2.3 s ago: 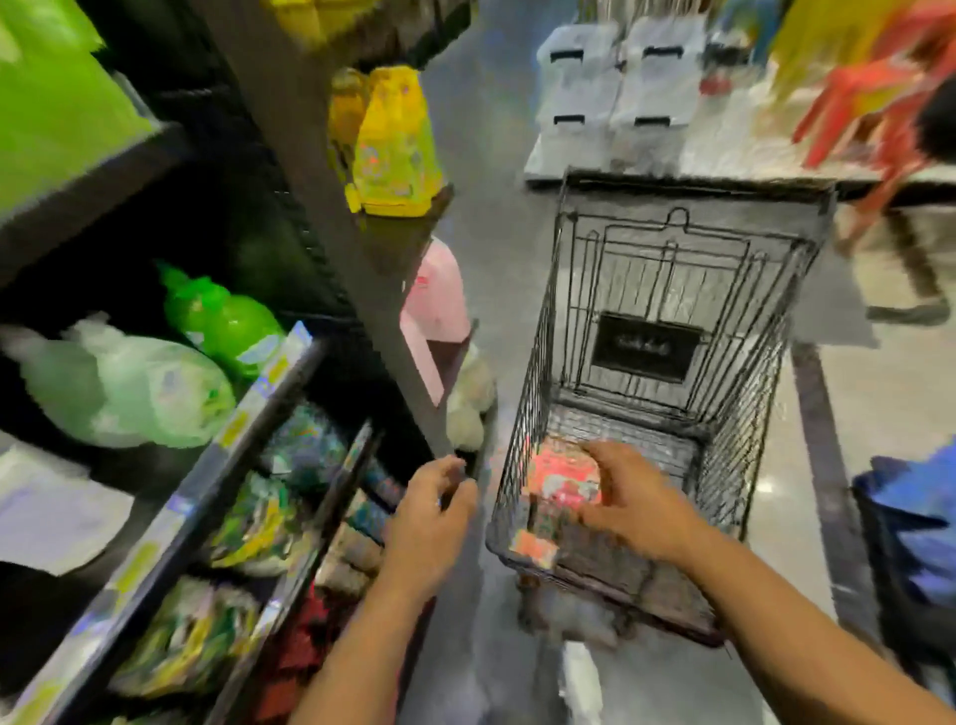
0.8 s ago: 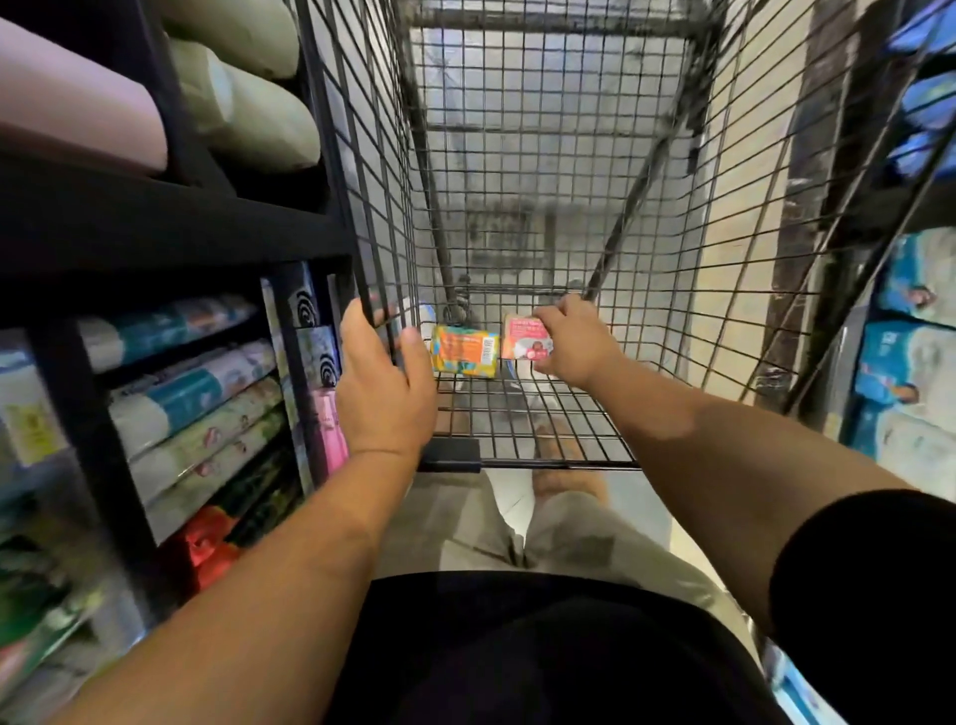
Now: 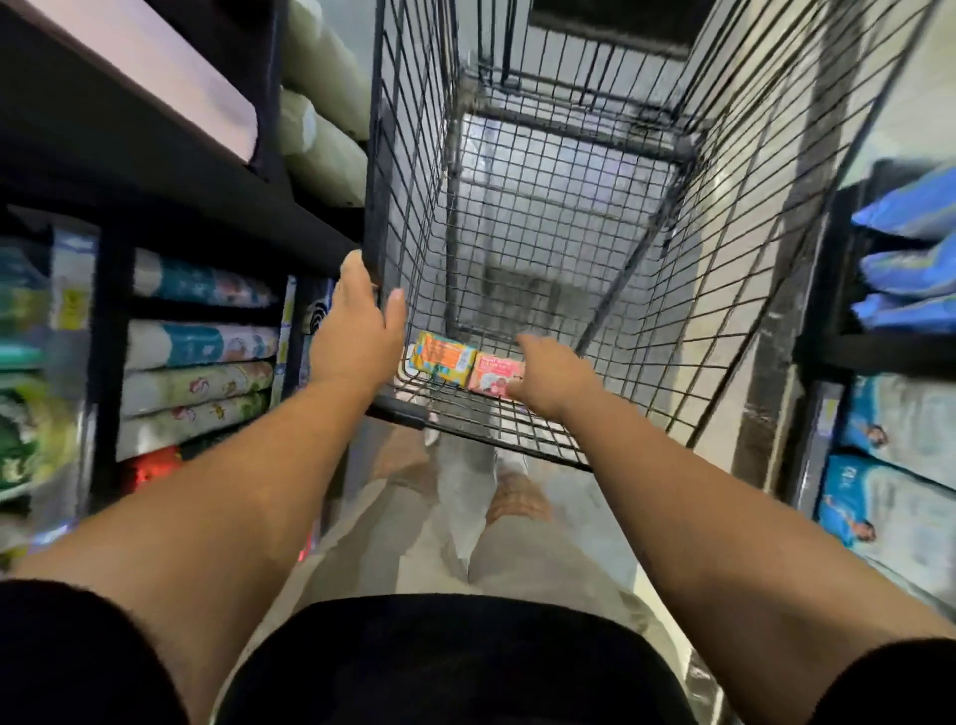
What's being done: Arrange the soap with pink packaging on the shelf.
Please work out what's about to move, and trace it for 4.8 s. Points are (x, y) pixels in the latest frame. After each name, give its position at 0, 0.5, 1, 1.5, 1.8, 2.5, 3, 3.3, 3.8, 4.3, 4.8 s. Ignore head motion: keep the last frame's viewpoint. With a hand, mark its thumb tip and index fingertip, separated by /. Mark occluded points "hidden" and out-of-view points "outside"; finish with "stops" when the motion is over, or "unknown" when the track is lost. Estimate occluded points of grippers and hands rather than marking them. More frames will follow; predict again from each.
left hand: (398, 289)/(360, 253) (267, 516)/(217, 467) outside outside outside outside unknown
right hand: (504, 385)/(521, 343) (354, 437)/(379, 362) outside outside outside outside unknown

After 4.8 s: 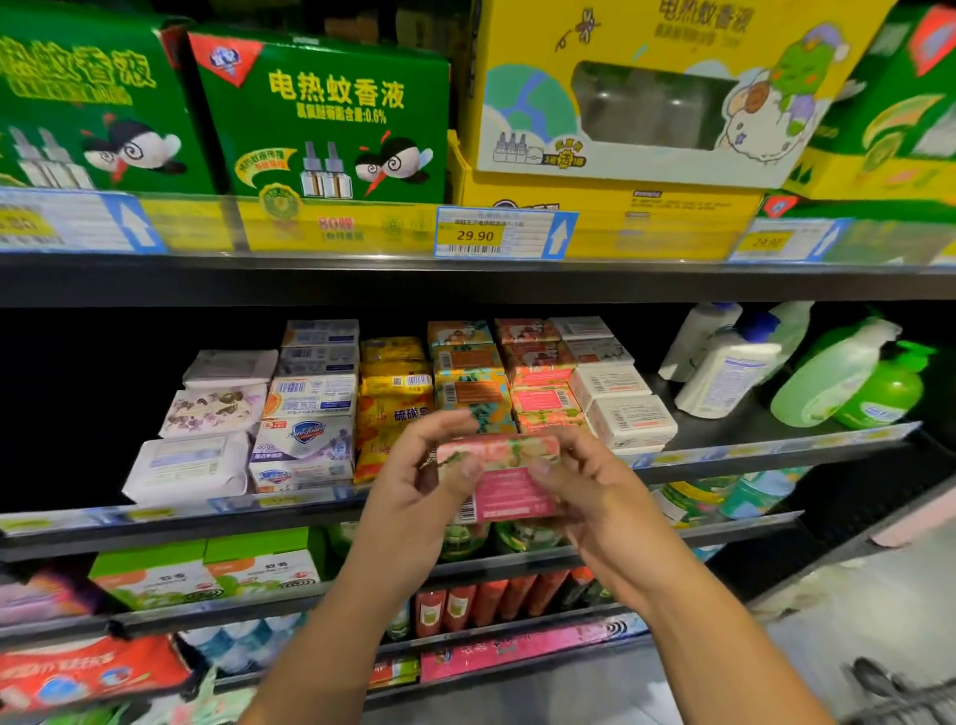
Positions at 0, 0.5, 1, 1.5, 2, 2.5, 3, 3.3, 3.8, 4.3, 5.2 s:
pink soap box: (500, 478) (496, 454) (482, 486) (506, 491) (507, 530) (519, 479) (398, 455) (123, 439) (108, 455) (123, 484) (97, 481)
left hand: (486, 454)/(477, 414) (486, 484)/(464, 426) (501, 502)/(458, 425) (515, 554)/(481, 460) (475, 484)/(475, 500) (502, 464)/(494, 471) (418, 503)/(388, 417) (139, 475)/(115, 419) (113, 488)/(110, 434) (125, 444)/(138, 429) (500, 421)/(473, 373)
right hand: (522, 463)/(516, 439) (508, 503)/(505, 447) (475, 555)/(484, 486) (486, 529)/(509, 452) (530, 488)/(545, 543) (541, 427)/(519, 440) (417, 441)/(415, 401) (269, 442)/(287, 401) (169, 438)/(239, 386) (179, 438)/(239, 381) (556, 422)/(558, 378)

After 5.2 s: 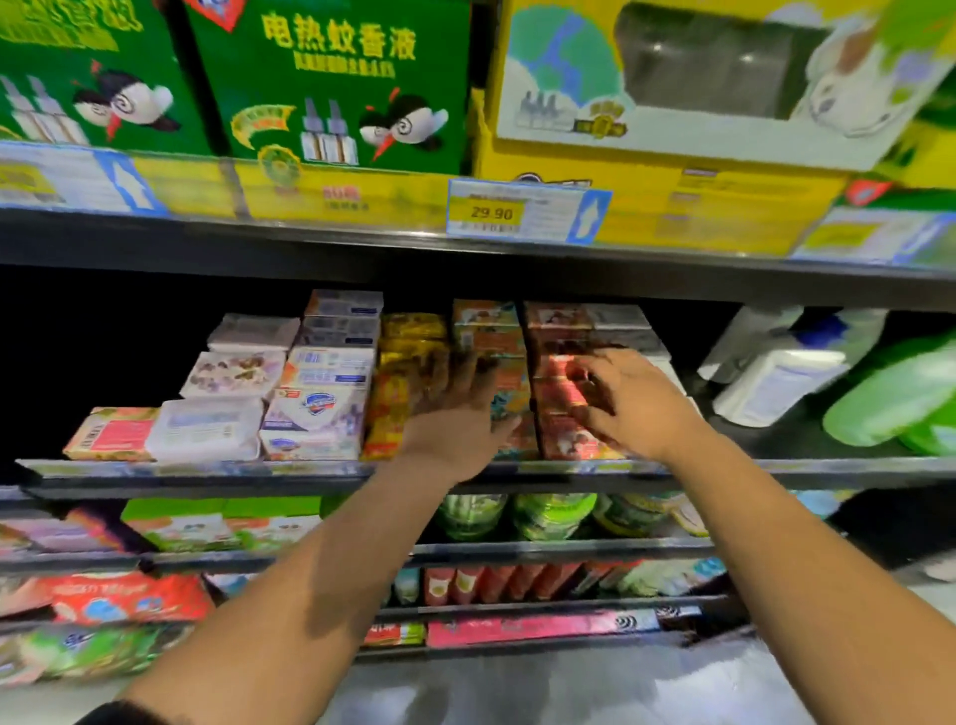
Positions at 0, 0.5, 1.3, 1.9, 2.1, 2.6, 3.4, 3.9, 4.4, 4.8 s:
pink soap box: (560, 342) (560, 342) (563, 352) (586, 399) (597, 462) (594, 503) (622, 509) (612, 497) (594, 510) (610, 515)
left hand: (516, 411)/(493, 358) (518, 416)/(497, 371) (526, 423)/(500, 359) (537, 436)/(515, 351) (562, 499)/(574, 426) (588, 502)/(551, 442) (620, 599)/(615, 489) (613, 550)/(567, 446) (592, 508)/(516, 478) (596, 588)/(589, 490)
right hand: (576, 417)/(584, 370) (566, 396)/(571, 334) (595, 364)/(584, 313) (585, 437)/(602, 383) (606, 486)/(609, 435) (608, 494)/(605, 440) (630, 476)/(620, 468) (625, 475)/(622, 446) (631, 501)/(588, 472) (633, 481)/(617, 485)

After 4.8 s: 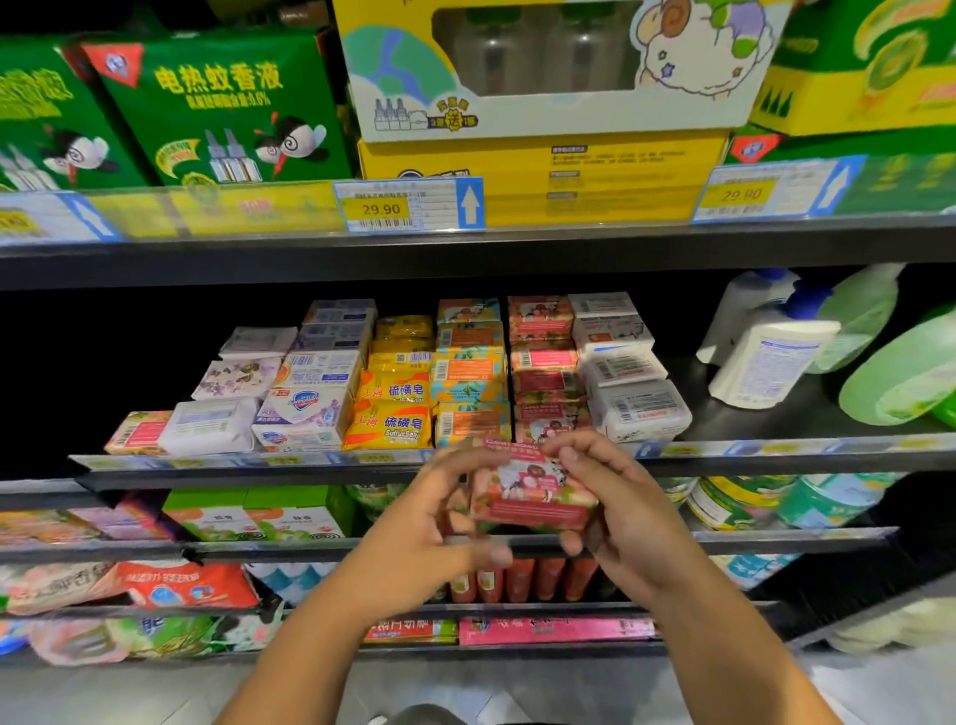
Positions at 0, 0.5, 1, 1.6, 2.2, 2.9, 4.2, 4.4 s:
pink soap box: (533, 486) (523, 482) (484, 466) (468, 469) (324, 465) (113, 412) (170, 397) (170, 396)
left hand: (515, 554)/(512, 462) (511, 555)/(506, 465) (475, 488)/(461, 427) (481, 519)/(457, 440) (295, 436)/(306, 471) (136, 439)/(107, 394) (160, 410)/(183, 409) (168, 391)/(181, 389)
right hand: (561, 454)/(541, 458) (541, 461)/(536, 434) (486, 523)/(500, 457) (451, 508)/(475, 408) (342, 430)/(352, 457) (132, 394)/(123, 375) (182, 391)/(199, 362) (213, 382)/(230, 364)

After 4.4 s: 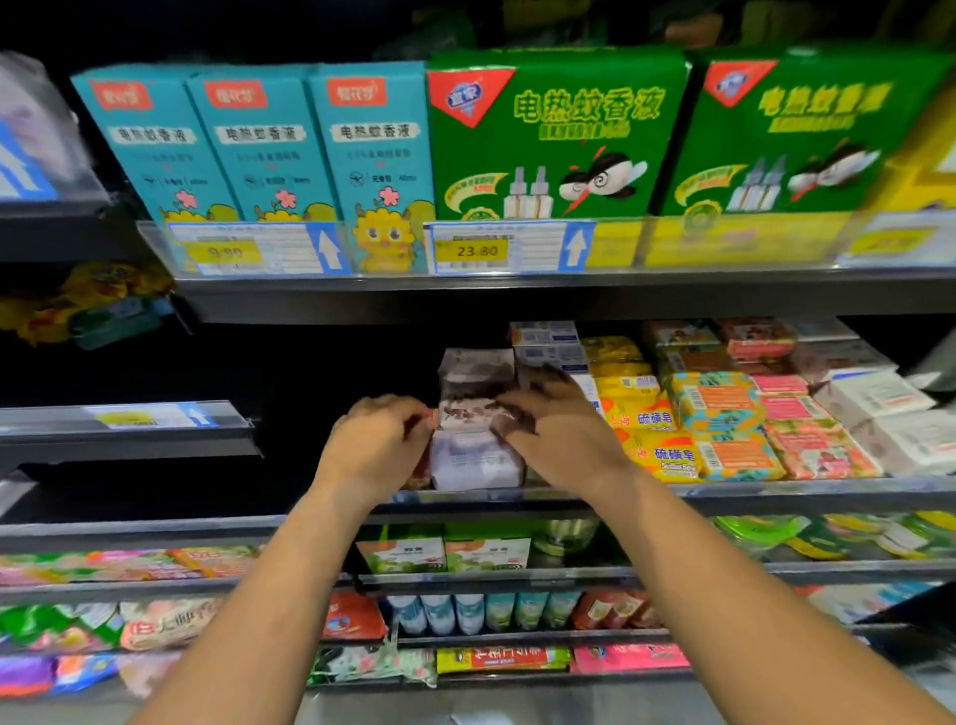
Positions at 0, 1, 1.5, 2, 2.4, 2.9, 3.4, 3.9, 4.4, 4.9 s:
pink soap box: (756, 335) (756, 335) (746, 341) (759, 351) (852, 397) (944, 479) (927, 489) (908, 490) (912, 504) (913, 494)
left hand: (422, 421)/(422, 417) (754, 395)/(719, 352) unknown
right hand: (495, 414)/(493, 393) (791, 413)/(803, 402) (775, 392)/(745, 318) (763, 380)/(771, 360) (878, 427)/(902, 373) outside outside outside/(952, 450) outside/(949, 480) outside

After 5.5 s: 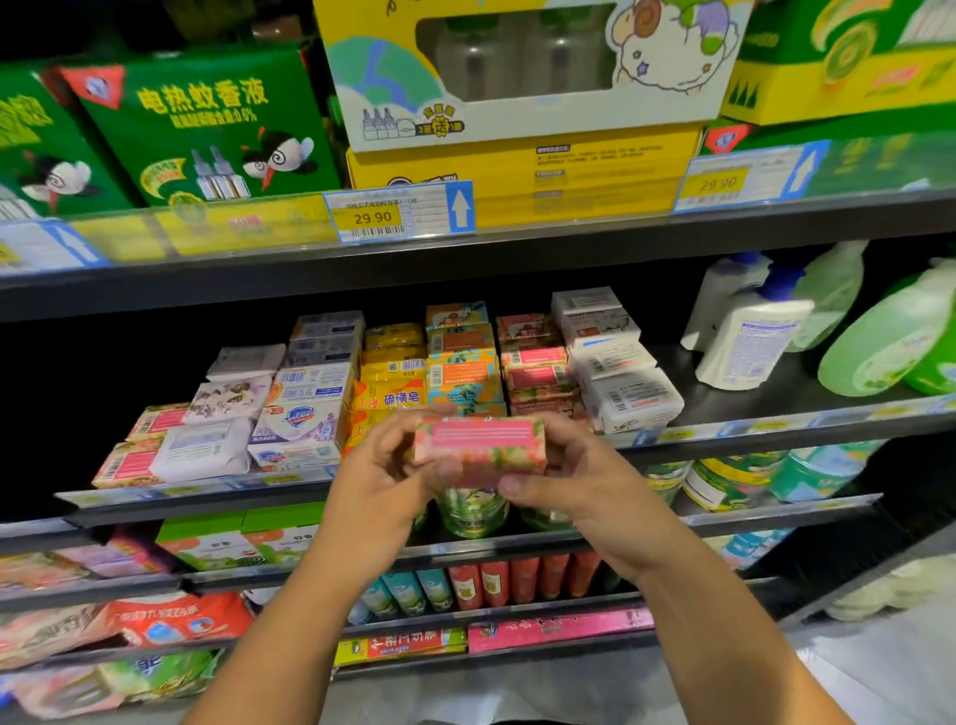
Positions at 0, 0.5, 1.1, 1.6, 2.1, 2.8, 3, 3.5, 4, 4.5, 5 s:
pink soap box: (480, 448) (479, 455) (476, 458) (418, 478) (294, 464) (85, 442) (59, 437) (137, 402) (173, 383) (175, 386) (177, 390)
left hand: (470, 454)/(458, 413) (463, 488)/(452, 417) (502, 478)/(462, 395) (447, 531)/(423, 452) (267, 449)/(281, 467) (60, 434)/(70, 413) (54, 464)/(48, 409) (118, 424)/(126, 399) (158, 403)/(163, 355) (180, 411)/(183, 374) (126, 425)/(143, 433)
right hand: (498, 493)/(494, 431) (503, 482)/(486, 428) (469, 526)/(471, 451) (408, 508)/(427, 410) (309, 427)/(321, 449) (112, 389)/(119, 403) (102, 420)/(99, 393) (168, 397)/(189, 370) (137, 425)/(220, 371) (149, 425)/(203, 377) (168, 413)/(195, 384)

